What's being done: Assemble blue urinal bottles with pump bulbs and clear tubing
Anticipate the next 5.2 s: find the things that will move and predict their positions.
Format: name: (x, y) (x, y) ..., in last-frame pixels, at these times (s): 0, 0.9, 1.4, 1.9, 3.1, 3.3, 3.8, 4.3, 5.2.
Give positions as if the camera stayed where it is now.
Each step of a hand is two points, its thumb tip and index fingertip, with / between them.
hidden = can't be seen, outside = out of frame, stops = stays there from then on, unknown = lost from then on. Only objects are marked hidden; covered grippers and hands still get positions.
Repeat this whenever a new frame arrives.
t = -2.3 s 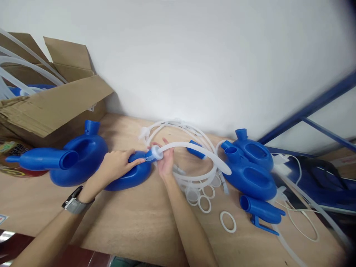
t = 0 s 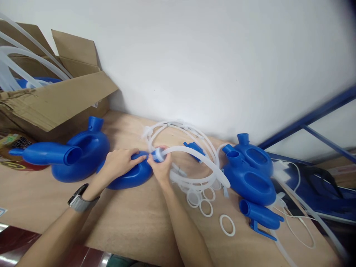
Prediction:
blue urinal bottle: (128, 174) (129, 173) (120, 165) (116, 190) (114, 169) stops
clear corrugated tube with white cap: (214, 168) (210, 163) (203, 70) (259, 199) (194, 128) (193, 131) (189, 135) (202, 130) (204, 125)
blue pump bulb with white cap: (195, 150) (195, 150) (195, 150) (195, 150) (195, 150) (195, 150) (196, 152) (245, 162) (251, 160)
left hand: (145, 155)/(136, 159) (148, 158)/(136, 156) (120, 135)/(119, 148) (140, 169)/(127, 171) (184, 163)/(187, 164) (182, 152)/(192, 147) (179, 145)/(187, 141) (194, 153)/(204, 148) (202, 154)/(209, 148)
right hand: (149, 155)/(158, 148) (187, 190)/(182, 178) (210, 171)/(227, 154) (282, 152)/(266, 149) (232, 151)/(253, 144) (226, 152)/(227, 143) (198, 159)/(199, 147) (267, 162)/(259, 154) (273, 155)/(267, 151)

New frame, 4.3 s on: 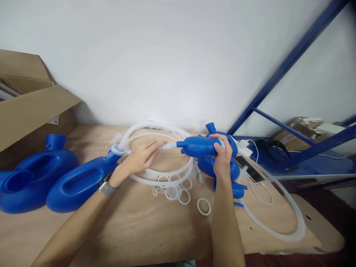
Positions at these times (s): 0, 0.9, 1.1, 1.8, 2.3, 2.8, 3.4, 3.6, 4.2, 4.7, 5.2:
clear corrugated tube with white cap: (161, 126) (159, 122) (158, 120) (160, 119) (157, 127) (159, 125) (158, 125) (158, 123) (158, 132) (157, 129) (157, 129)
blue pump bulb with white cap: (200, 147) (202, 144) (202, 144) (204, 144) (205, 149) (205, 152) (202, 153) (202, 154) (200, 156) (192, 152) (196, 152)
left hand: (157, 149)/(167, 143) (161, 148)/(167, 141) (160, 148)/(167, 140) (165, 151)/(166, 148) (164, 152)/(162, 161) (171, 159)/(177, 156) (168, 159)/(169, 163) (170, 160)/(169, 166) (178, 161)/(168, 175) (176, 163)/(170, 165) (179, 159)/(175, 158)
right hand: (214, 143)/(209, 138) (214, 136)/(213, 134) (214, 136)/(212, 133) (211, 143)/(217, 132) (211, 153)/(227, 134) (211, 151)/(214, 149) (207, 151)/(210, 151) (207, 154)/(210, 154) (207, 158)/(209, 158) (200, 139)/(200, 143) (202, 138)/(201, 143)

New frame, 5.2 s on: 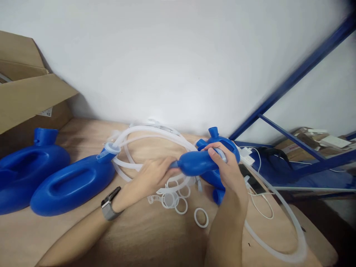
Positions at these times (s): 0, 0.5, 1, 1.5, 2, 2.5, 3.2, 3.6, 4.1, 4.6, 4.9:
clear corrugated tube with white cap: (157, 131) (183, 139) (182, 140) (181, 141) (182, 143) (182, 141) (181, 141) (182, 143) (178, 138) (178, 139) (179, 141)
blue pump bulb with white cap: (199, 162) (202, 168) (203, 171) (204, 173) (204, 175) (216, 166) (213, 168) (216, 173) (227, 160) (218, 161) (222, 165)
left hand: (179, 168)/(175, 164) (179, 181)/(173, 194) (181, 188)/(171, 202) (177, 187)/(174, 186) (172, 180)/(169, 180) (183, 176)/(181, 175) (183, 179)/(181, 183) (185, 184)/(181, 187) (185, 175)/(185, 160) (178, 163)/(185, 168) (185, 170)/(183, 182)
right hand: (207, 147)/(205, 151) (214, 159)/(214, 160) (215, 159)/(213, 162) (215, 160)/(211, 163) (212, 164)/(209, 167) (229, 150)/(226, 153) (224, 152)/(222, 154) (225, 159)/(224, 159) (247, 148)/(244, 150) (236, 147)/(232, 149) (234, 156)/(233, 156)

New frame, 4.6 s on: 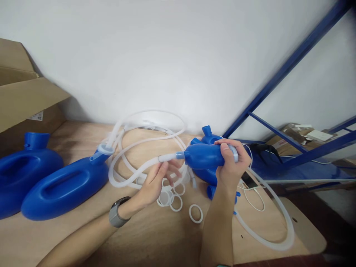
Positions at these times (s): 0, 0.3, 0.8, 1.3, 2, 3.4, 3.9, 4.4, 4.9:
clear corrugated tube with white cap: (169, 137) (170, 139) (169, 138) (167, 136) (167, 136) (166, 136) (166, 135) (164, 140) (144, 150)
blue pump bulb with white cap: (207, 156) (209, 160) (206, 167) (195, 155) (194, 155) (193, 155) (197, 155) hidden outside
left hand: (169, 160)/(177, 166) (176, 166)/(176, 179) (184, 176)/(178, 191) (171, 160)/(177, 166) (169, 160)/(171, 169) (170, 159)/(163, 171) (171, 158)/(174, 167) (150, 200)/(151, 195) outside
right hand: (222, 143)/(219, 144) (220, 151)/(219, 151) (211, 161)/(212, 165) (206, 141)/(205, 142) (206, 140)/(205, 142) (201, 151)/(203, 153) (206, 147)/(207, 149) (209, 235)/(233, 196) (123, 198)/(120, 178)

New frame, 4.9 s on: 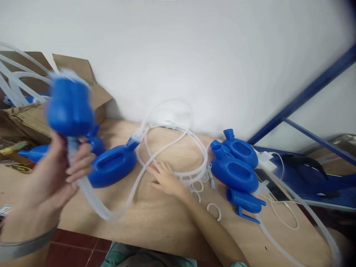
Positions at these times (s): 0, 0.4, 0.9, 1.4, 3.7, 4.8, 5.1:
blue urinal bottle: (113, 165) (113, 165) (108, 164) (116, 159) (114, 132) stops
clear corrugated tube with white cap: (170, 145) (144, 144) (152, 146) (148, 142) (115, 170) stops
blue pump bulb with white cap: (70, 105) (106, 139) (78, 137) (97, 149) (101, 118) stops
blue urinal bottle: (235, 173) (235, 173) (235, 173) (235, 173) (235, 173) (234, 169) (236, 166)
white plastic ring: hidden hidden hidden hidden (172, 180) (170, 175) (155, 170)
translucent white round lid: (183, 191) (183, 191) (183, 191) (183, 191) (196, 201) (214, 192) (214, 192)
left hand: (57, 135)/(73, 142) (103, 154)/(110, 153) (92, 149)/(79, 158) (111, 162)/(99, 172) unknown
right hand: (149, 183)/(147, 167) (134, 172)/(130, 156) (111, 169)/(116, 148) (110, 168)/(116, 148) (194, 207)/(191, 198) (234, 167)/(243, 158) (245, 161)/(246, 158)

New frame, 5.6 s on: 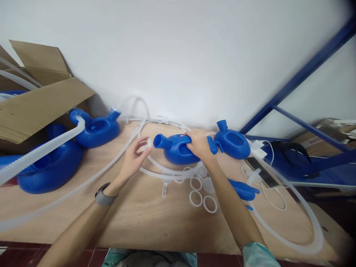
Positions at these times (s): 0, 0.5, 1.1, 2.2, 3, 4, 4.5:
blue urinal bottle: (181, 149) (177, 153) (177, 153) (175, 156) stops
white plastic ring: (148, 144) (159, 146) (158, 148) hidden hidden (157, 151) hidden
left hand: (152, 147)/(150, 138) (159, 150)/(163, 141) (156, 151)/(163, 144) (167, 139)/(172, 129) (163, 173)/(180, 164) (161, 131)/(164, 134) (168, 144)/(168, 132)
right hand: (189, 141)/(182, 136) (182, 146)/(177, 144) (182, 146)/(178, 145) (179, 147)/(176, 147) (178, 149)/(177, 148) (183, 149)/(179, 147) (183, 149)/(179, 148)

